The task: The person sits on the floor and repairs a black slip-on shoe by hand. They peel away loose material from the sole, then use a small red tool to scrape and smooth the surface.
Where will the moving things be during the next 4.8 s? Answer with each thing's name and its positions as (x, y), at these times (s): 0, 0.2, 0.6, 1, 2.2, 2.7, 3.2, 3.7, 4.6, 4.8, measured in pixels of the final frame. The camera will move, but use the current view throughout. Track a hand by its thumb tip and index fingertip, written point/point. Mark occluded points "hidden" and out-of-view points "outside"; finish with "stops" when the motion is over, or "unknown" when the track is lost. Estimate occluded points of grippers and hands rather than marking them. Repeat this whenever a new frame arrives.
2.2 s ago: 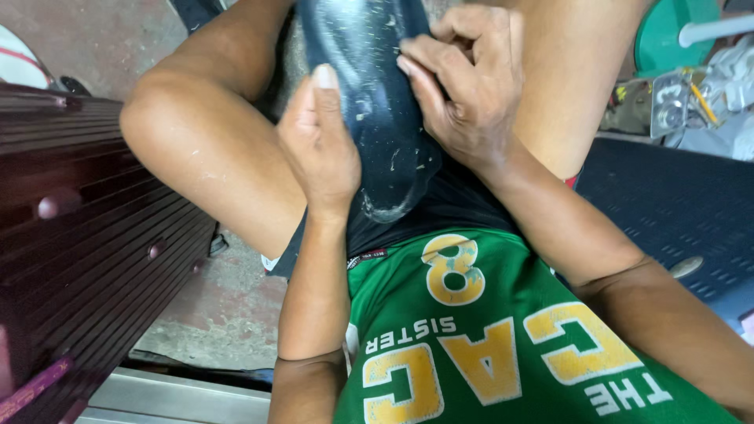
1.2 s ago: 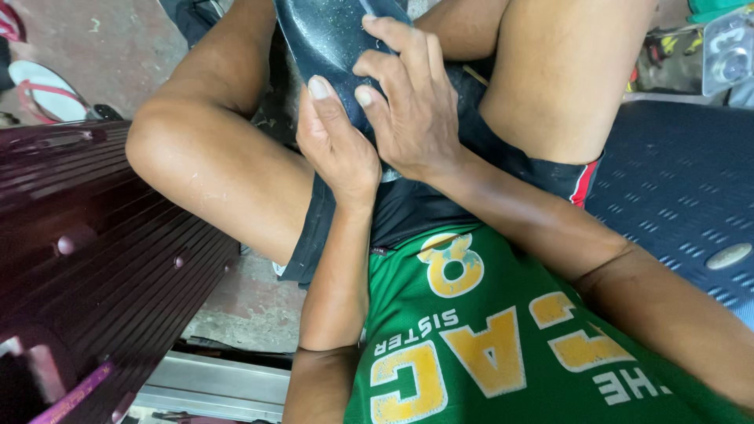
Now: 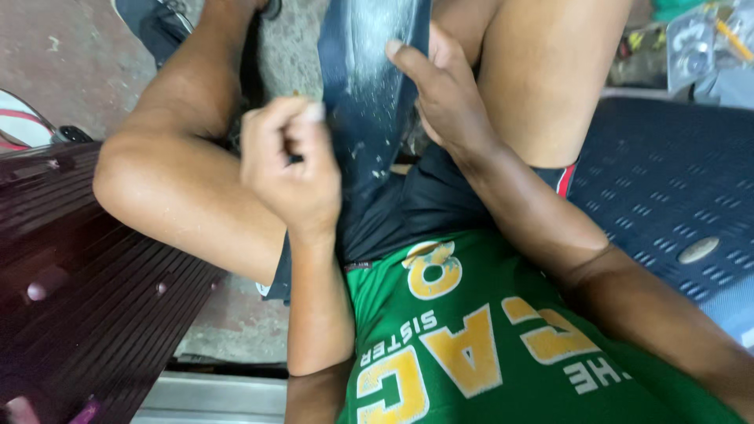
black rubber shoe sole: (371, 77) (373, 57) (370, 42) (378, 64) (354, 86) (318, 124) (340, 169) (361, 175) (364, 161) (369, 152)
left hand: (309, 103)/(306, 102) (345, 91)/(336, 82) (337, 75)/(333, 76) (348, 78)/(341, 83) (254, 116)/(270, 106) (241, 102)/(238, 96) (272, 94)/(278, 95) (238, 54)/(269, 61) (221, 51)/(292, 66) (294, 68)/(302, 64)
right hand: (394, 48)/(377, 22) (388, 40)/(379, 12) (381, 41)/(371, 16) (394, 31)/(375, 18) (426, 12)/(400, 7) (367, 147)/(369, 127) (322, 116)/(325, 133) (342, 103)/(336, 121) (356, 82)/(358, 106) (372, 70)/(360, 91)

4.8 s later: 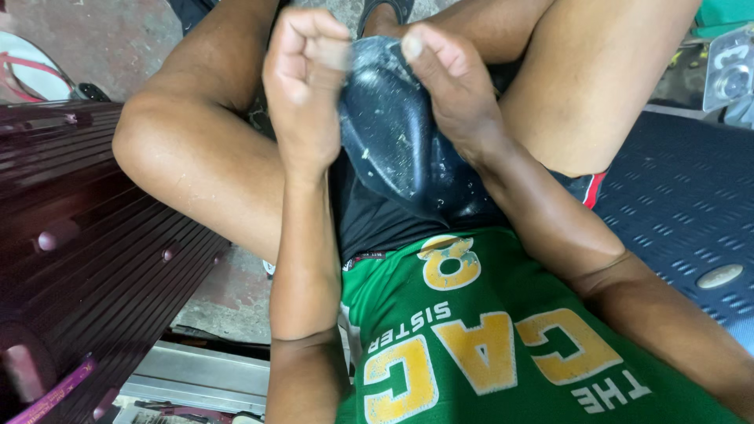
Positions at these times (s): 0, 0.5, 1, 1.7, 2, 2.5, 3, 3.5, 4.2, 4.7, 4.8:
black rubber shoe sole: (398, 135) (389, 137) (371, 143) (384, 148) (385, 144) (389, 145) (389, 138) stops
left hand: (336, 39)/(342, 37) (330, 72)/(332, 64) (326, 65)/(322, 97) (320, 65)/(353, 95) (313, 56)/(350, 93) (322, 61)/(357, 81) (314, 56)/(346, 89) (337, 58)/(370, 69) (330, 56)/(362, 72) stops
right hand: (411, 51)/(396, 73) (403, 50)/(416, 75) (358, 59)/(362, 67) (349, 82)/(371, 91) (364, 62)/(365, 88) (359, 70)/(379, 93) (353, 88)/(370, 65) (353, 50)/(378, 69) (351, 39)/(352, 76) (354, 36)/(362, 67) (353, 41)/(360, 66)

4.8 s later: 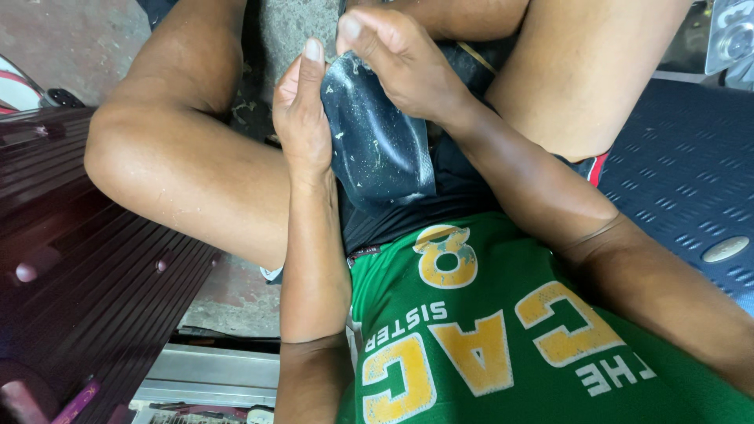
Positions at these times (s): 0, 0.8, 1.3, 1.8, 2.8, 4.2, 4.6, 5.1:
black rubber shoe sole: (377, 132) (381, 132) (383, 130) (390, 136) (394, 134) (392, 105) (400, 87) (423, 22)
left hand: (308, 48)/(340, 59) (313, 39)/(339, 71) (329, 44)/(343, 85) (336, 46)/(346, 89) (352, 53)/(372, 71) (358, 7)/(374, 36) outside outside
right hand: (326, 30)/(337, 57) (352, 65)/(353, 49) (364, 49)/(369, 48) (375, 62)/(384, 58) (388, 51)/(383, 45) (417, 22)/(399, 27) (431, 3)/(402, 9) outside

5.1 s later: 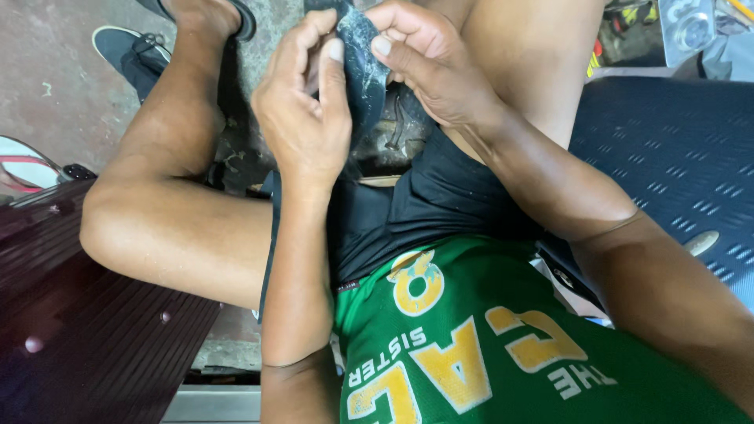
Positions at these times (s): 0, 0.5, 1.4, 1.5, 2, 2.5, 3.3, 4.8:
black rubber shoe sole: (360, 77) (354, 72) (344, 118) (344, 120) (332, 97) (333, 121) (287, 108) (277, 84)
left hand: (332, 45)/(326, 17) (340, 55)/(329, 35) (310, 96)/(307, 97) (316, 101)/(307, 105) (314, 87)/(303, 92) (300, 99)/(301, 91) (335, 116)/(334, 111) (314, 110)/(318, 120)
right hand: (367, 36)/(346, 32) (370, 63)/(355, 56) (353, 104)/(341, 94) (354, 105)/(340, 94) (345, 106)/(329, 89) (338, 116)/(320, 106) (336, 77)/(325, 96) (331, 89)/(337, 109)

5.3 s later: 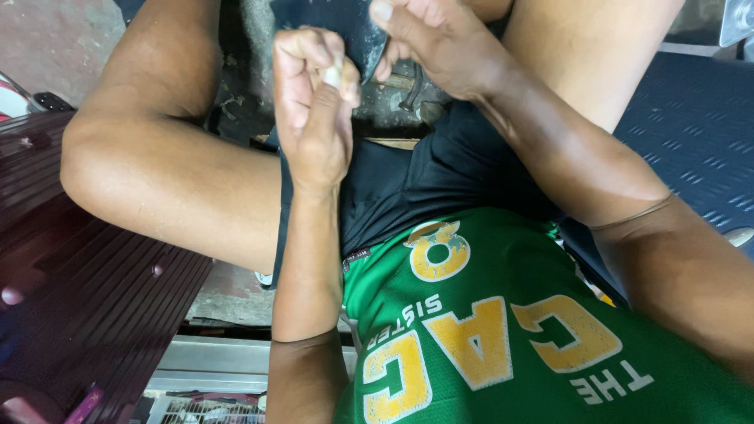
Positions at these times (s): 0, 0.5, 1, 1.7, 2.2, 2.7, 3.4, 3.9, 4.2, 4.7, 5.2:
black rubber shoe sole: (336, 24) (327, 9) (313, 4) (284, 14) (262, 29) (377, 71) (378, 83) (352, 104) (359, 110) (359, 111) (372, 112)
left hand: (337, 63)/(322, 60) (302, 76)/(317, 83) (334, 62)/(338, 60) (327, 57)/(319, 44) (345, 47)/(334, 48) (368, 24)/(343, 33) (341, 4)/outside outside outside (289, 7)/outside (321, 14)/outside
right hand: (365, 11)/(349, 24) (357, 0)/(365, 22) (359, 15)/(369, 37) (362, 23)/(353, 38) (365, 50)/(367, 41) (382, 20)/(378, 19) outside/(385, 11) (365, 67)/(349, 58) (356, 45)/(363, 67) (353, 41)/(353, 40) (340, 6)/(378, 39)

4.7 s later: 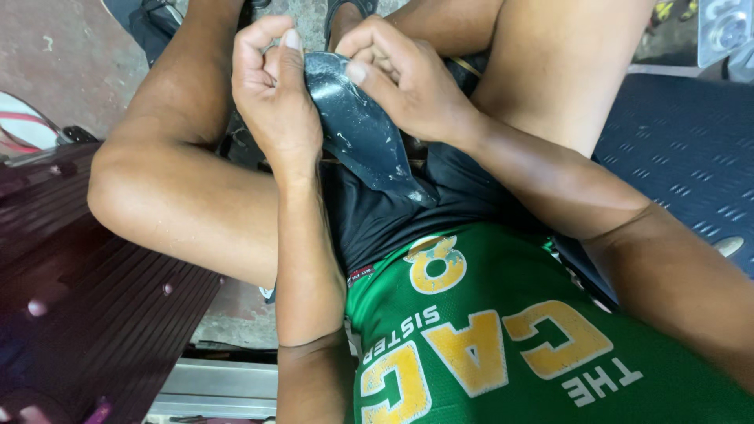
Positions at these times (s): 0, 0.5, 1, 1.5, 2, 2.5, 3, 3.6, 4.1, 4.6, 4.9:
black rubber shoe sole: (359, 127) (371, 127) (361, 130) (376, 132) (375, 151) (384, 141) (379, 123) (386, 132) stops
left hand: (295, 36)/(292, 25) (324, 41)/(315, 25) (305, 29)/(298, 19) (334, 38)/(337, 37) (326, 20)/(322, 69) (352, 33)/(346, 45) (329, 34)/(317, 39) (357, 37)/(351, 18) (353, 36)/(342, 32) (341, 45)/(335, 43) (347, 51)/(315, 23)
right hand: (352, 64)/(353, 63) (341, 34)/(376, 62) (349, 85)/(350, 99) (362, 67)/(354, 72) (346, 82)/(370, 93) (349, 62)/(371, 83) (369, 50)/(362, 45) (373, 47)/(364, 46) (374, 44)/(366, 45) (365, 46)/(350, 38) (376, 41)/(358, 44)

